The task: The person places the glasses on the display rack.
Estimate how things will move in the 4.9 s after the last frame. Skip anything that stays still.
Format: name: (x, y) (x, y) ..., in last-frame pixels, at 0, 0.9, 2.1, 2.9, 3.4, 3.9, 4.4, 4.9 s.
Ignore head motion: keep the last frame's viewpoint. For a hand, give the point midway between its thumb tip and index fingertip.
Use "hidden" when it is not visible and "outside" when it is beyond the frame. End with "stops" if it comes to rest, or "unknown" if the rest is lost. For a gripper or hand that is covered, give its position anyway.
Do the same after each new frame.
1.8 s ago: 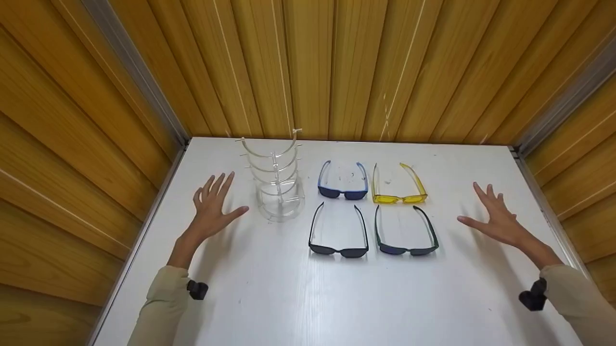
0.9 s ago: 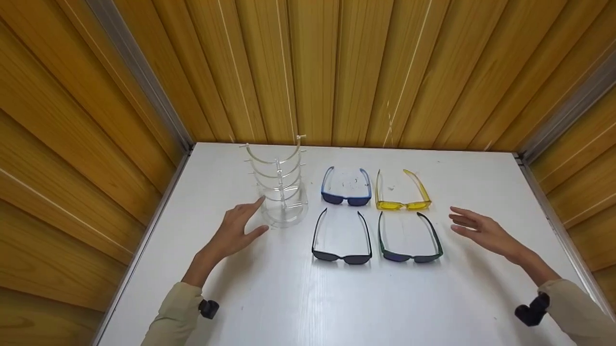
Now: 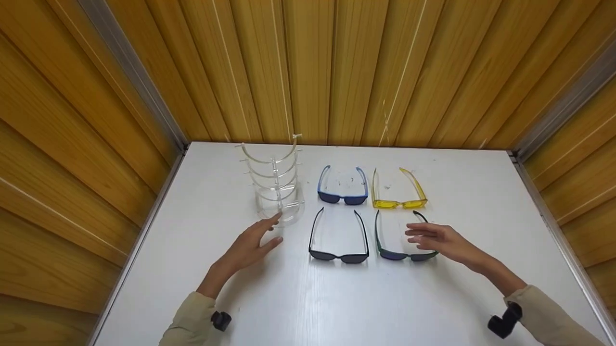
black sunglasses: (339, 256) (339, 256) (338, 258) (335, 257) (325, 254) (320, 251) (313, 249) (305, 244)
left hand: (286, 230) (308, 234) (317, 241) (311, 243) (301, 241) (295, 241) (287, 239) (279, 236)
right hand: (416, 237) (389, 242) (379, 254) (372, 252) (361, 244) (352, 237) (345, 234) (336, 228)

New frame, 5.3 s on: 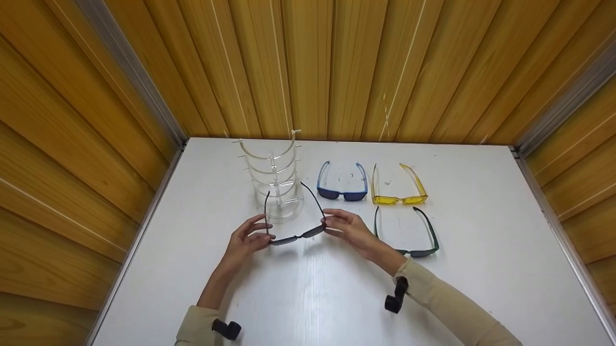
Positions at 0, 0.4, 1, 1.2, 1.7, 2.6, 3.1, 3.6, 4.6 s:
black sunglasses: (298, 236) (292, 230) (289, 220) (287, 215) (283, 207) (278, 200) stops
left hand: (272, 229) (266, 223) (263, 218) (261, 215) (259, 208) (256, 198) (256, 200) (254, 201) (256, 219)
right hand: (329, 221) (323, 215) (319, 206) (316, 201) (312, 195) (309, 192) (309, 193) (310, 193) (329, 208)

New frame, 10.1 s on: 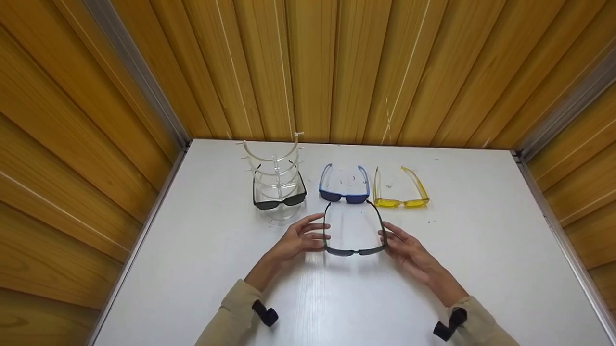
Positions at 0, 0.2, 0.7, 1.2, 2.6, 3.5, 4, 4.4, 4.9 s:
green-framed sunglasses: (356, 251) (350, 252) (342, 252) (334, 250) (315, 240) (305, 230) (299, 221) (292, 215) (286, 204)
left hand: (328, 232) (323, 233) (314, 235) (304, 233) (284, 228) (273, 220) (269, 214) (264, 208) (259, 199)
right hand: (392, 236) (386, 234) (376, 235) (367, 233) (348, 222) (338, 213) (332, 206) (326, 200) (321, 190)

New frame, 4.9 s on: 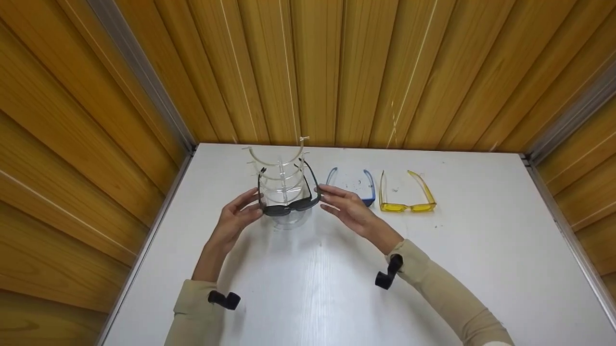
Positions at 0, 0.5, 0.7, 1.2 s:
green-framed sunglasses: (292, 209) (291, 201) (292, 198) (289, 193)
left hand: (265, 204) (264, 197) (264, 193) (263, 190)
right hand: (327, 195) (325, 187) (323, 185) (320, 180)

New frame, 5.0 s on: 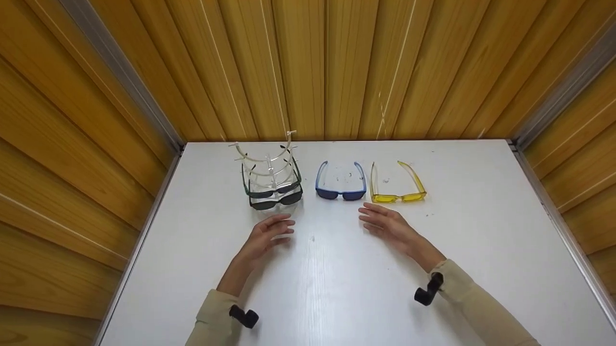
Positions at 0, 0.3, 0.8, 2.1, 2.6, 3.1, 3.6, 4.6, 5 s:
blue-framed sunglasses: (341, 193) (341, 193) (341, 193) (341, 199) (343, 215) (345, 221) (344, 233) (344, 251) (344, 251)
left hand: (293, 225) (309, 220) (319, 209) (323, 202) (322, 210) (322, 215) (320, 223) (321, 238) (321, 237)
right hand: (372, 212) (379, 212) (378, 207) (375, 203) (380, 209) (380, 214) (379, 225) (378, 240) (379, 241)

